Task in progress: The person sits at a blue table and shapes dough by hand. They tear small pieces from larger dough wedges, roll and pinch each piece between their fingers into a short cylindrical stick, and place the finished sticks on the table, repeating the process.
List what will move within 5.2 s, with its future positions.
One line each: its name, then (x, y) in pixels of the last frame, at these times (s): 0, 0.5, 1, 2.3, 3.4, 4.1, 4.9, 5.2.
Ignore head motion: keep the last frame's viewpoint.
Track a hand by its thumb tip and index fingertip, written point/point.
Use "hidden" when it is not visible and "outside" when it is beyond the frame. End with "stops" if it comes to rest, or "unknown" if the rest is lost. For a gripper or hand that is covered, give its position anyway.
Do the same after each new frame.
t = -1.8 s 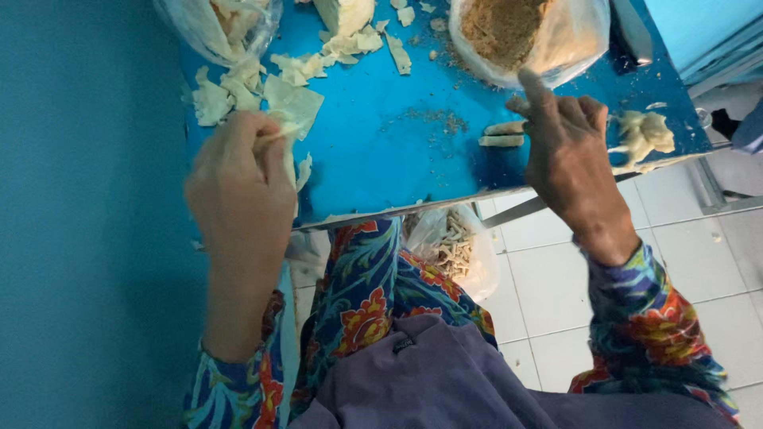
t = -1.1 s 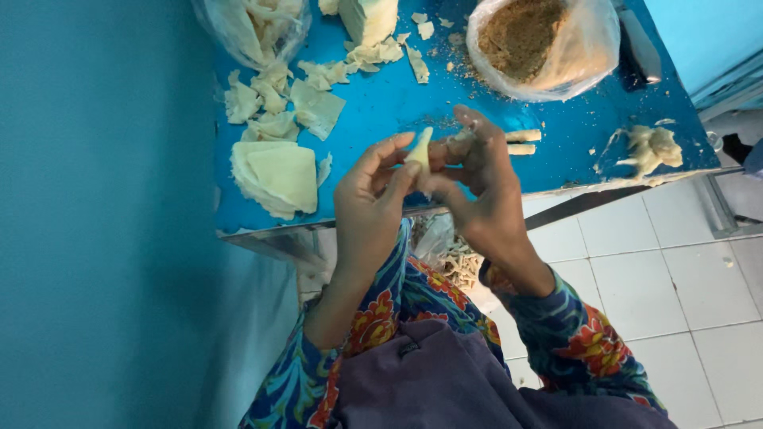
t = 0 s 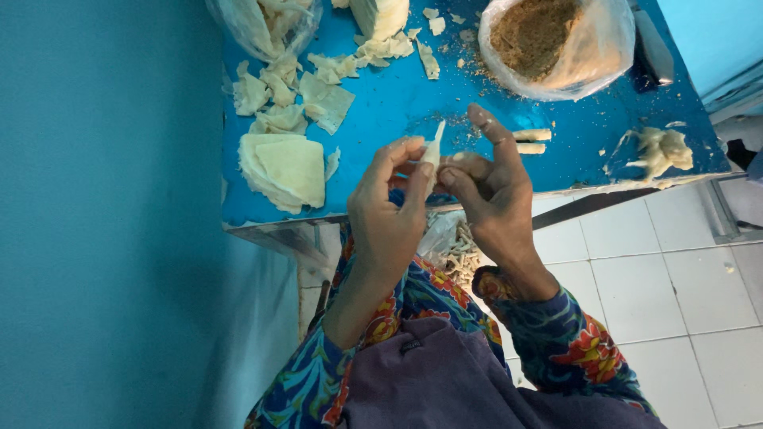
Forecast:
thin dough wrapper: (433, 155) (434, 167) (434, 165) (463, 163) (432, 183) (446, 173) stops
thin dough wrapper: hidden hidden hidden (403, 156) (320, 131) stops
left hand: (428, 165)/(419, 140) (420, 167)/(418, 148) (424, 170)/(418, 157) (382, 155)/(376, 149) (425, 214)/(423, 193) (417, 215)/(423, 193) stops
right hand: (447, 175)/(475, 111) (447, 176)/(475, 120) (451, 181)/(480, 126) (491, 155)/(516, 104) (433, 198)/(397, 132) (715, 154)/(686, 107) (603, 223)/(611, 144) (554, 226)/(583, 156)

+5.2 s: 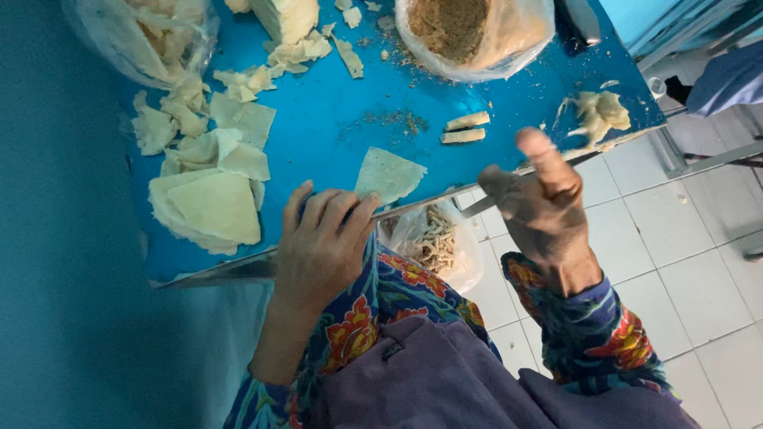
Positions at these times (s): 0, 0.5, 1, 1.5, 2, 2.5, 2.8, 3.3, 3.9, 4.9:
right hand: (509, 207)/(525, 132) (496, 175)/(494, 180) (632, 139)/(584, 111) (591, 123)/(569, 131) (422, 165)/(377, 153) (431, 169)/(384, 163) (473, 145)/(423, 124) (541, 182)/(586, 125) (561, 183)/(606, 146) (534, 196)/(566, 163)

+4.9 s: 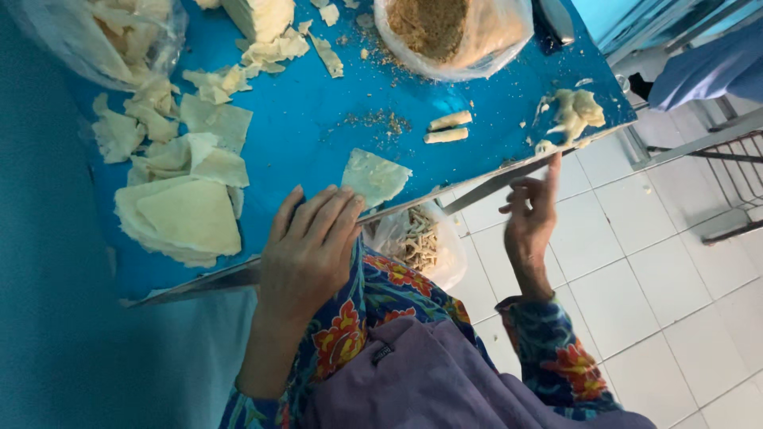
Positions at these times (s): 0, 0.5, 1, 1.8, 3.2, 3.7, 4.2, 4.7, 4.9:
thin dough wrapper: (374, 178) (374, 178) (374, 178) (374, 178) (374, 177) (367, 171) (372, 173) (368, 161) (367, 173)
left hand: (358, 228)/(358, 200) (357, 222)/(359, 194) (369, 221)/(370, 194) (350, 201)/(337, 190) (357, 204)/(359, 183) (364, 211)/(369, 186) (360, 184)/(361, 169) (355, 179)/(361, 168) (351, 164)/(351, 166)
right hand: (514, 192)/(543, 160) (503, 50)/(484, 29) (439, 2)/outside (428, 6)/outside (412, 166)/(391, 132) (400, 187)/(375, 152) (368, 178)/(343, 122) (382, 175)/(370, 140) (375, 167)/(350, 118)

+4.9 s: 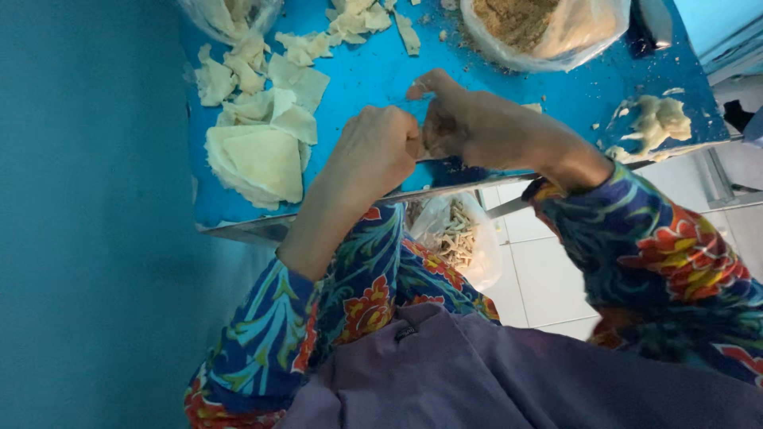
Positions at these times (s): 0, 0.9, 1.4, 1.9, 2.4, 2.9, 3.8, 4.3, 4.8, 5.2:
thin dough wrapper: (424, 153) (424, 149) (420, 132) (519, 143) (504, 143) (564, 170) hidden hidden hidden hidden
rolled dough stick: (529, 108) (529, 108) (529, 108) (529, 108) (498, 128) (568, 151) hidden hidden hidden hidden
rolled dough stick: (515, 125) (515, 125) (515, 125) (515, 125) (501, 134) (565, 159) hidden hidden hidden hidden
small stack of dough wrappers: (263, 162) (263, 162) (268, 163) (272, 164) (269, 162) (244, 133) (246, 123) (346, 189) (441, 78) (400, 168)
left hand: (409, 144)/(409, 146) (409, 183)/(411, 163) (328, 125)/(307, 93) (261, 158)/(250, 152) (243, 152)/(237, 137) (189, 145)/(197, 130) (220, 110)/(220, 114) (321, 169)/(327, 162) (323, 178)/(331, 169) (366, 154)/(384, 133)
right hand: (433, 149)/(417, 98) (459, 163)/(442, 128) (448, 141)/(428, 74) (532, 150)/(540, 93) (521, 149)/(489, 99) (571, 189)/(559, 135) (452, 268)/(444, 251) (366, 181)/(357, 105) (454, 56)/(448, 9) (417, 140)/(411, 80)

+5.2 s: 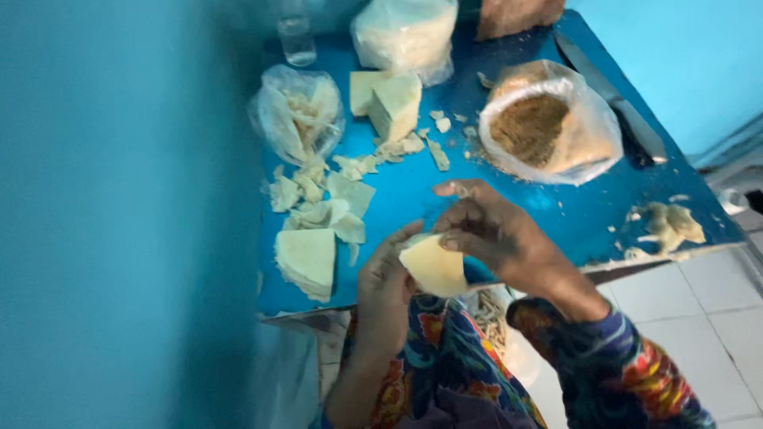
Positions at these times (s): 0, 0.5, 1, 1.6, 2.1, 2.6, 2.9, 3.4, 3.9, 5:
small stack of dough wrappers: (434, 265) (423, 244) (414, 256) (348, 234) stops
thin dough wrapper: hidden hidden (459, 236) (467, 244) (459, 252) stops
left hand: (401, 249)/(417, 230) (401, 250)/(403, 226) (399, 255)/(387, 231) (438, 286)/(436, 269) (418, 304)/(413, 294) (445, 311)/(443, 283) (450, 310)/(448, 285) (448, 306)/(446, 283) (440, 306)/(439, 284) (439, 275)/(419, 273)
right hand: (448, 239)/(441, 191) (435, 266)/(444, 229) (490, 228)/(493, 194) (534, 273)/(521, 237) (692, 293)/(653, 257) (537, 263)/(484, 244) (487, 260)/(453, 221) (533, 276)/(486, 267) (546, 134)/(533, 120) (472, 233)/(475, 207)

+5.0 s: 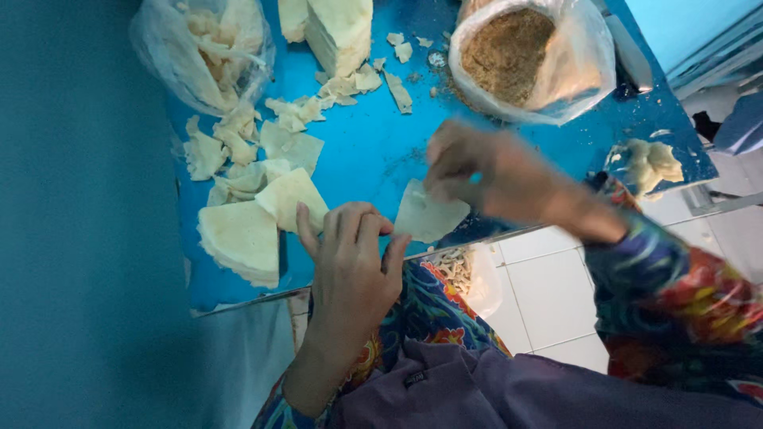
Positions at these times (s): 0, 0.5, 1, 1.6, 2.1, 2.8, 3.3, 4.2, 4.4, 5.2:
thin dough wrapper: (429, 213) (429, 213) (421, 216) (434, 208) (433, 206) (429, 205) (424, 199) (420, 196) (426, 204) (420, 198)
left hand: (406, 235)/(385, 234) (405, 225)/(393, 235) (411, 237)/(405, 219) (415, 243)/(422, 218) (413, 237)/(424, 216) (408, 239)/(423, 218) (411, 218)/(422, 208) (413, 211)/(422, 210) (408, 200)/(412, 204) (418, 199)/(410, 200)
right hand: (442, 185)/(444, 154) (455, 219)/(430, 189) (434, 221)/(398, 182) (469, 204)/(459, 163) (466, 201)/(451, 162) (461, 200)/(449, 172) (457, 233)/(439, 187) (445, 205)/(430, 173) (435, 199)/(409, 149) (436, 192)/(407, 142)

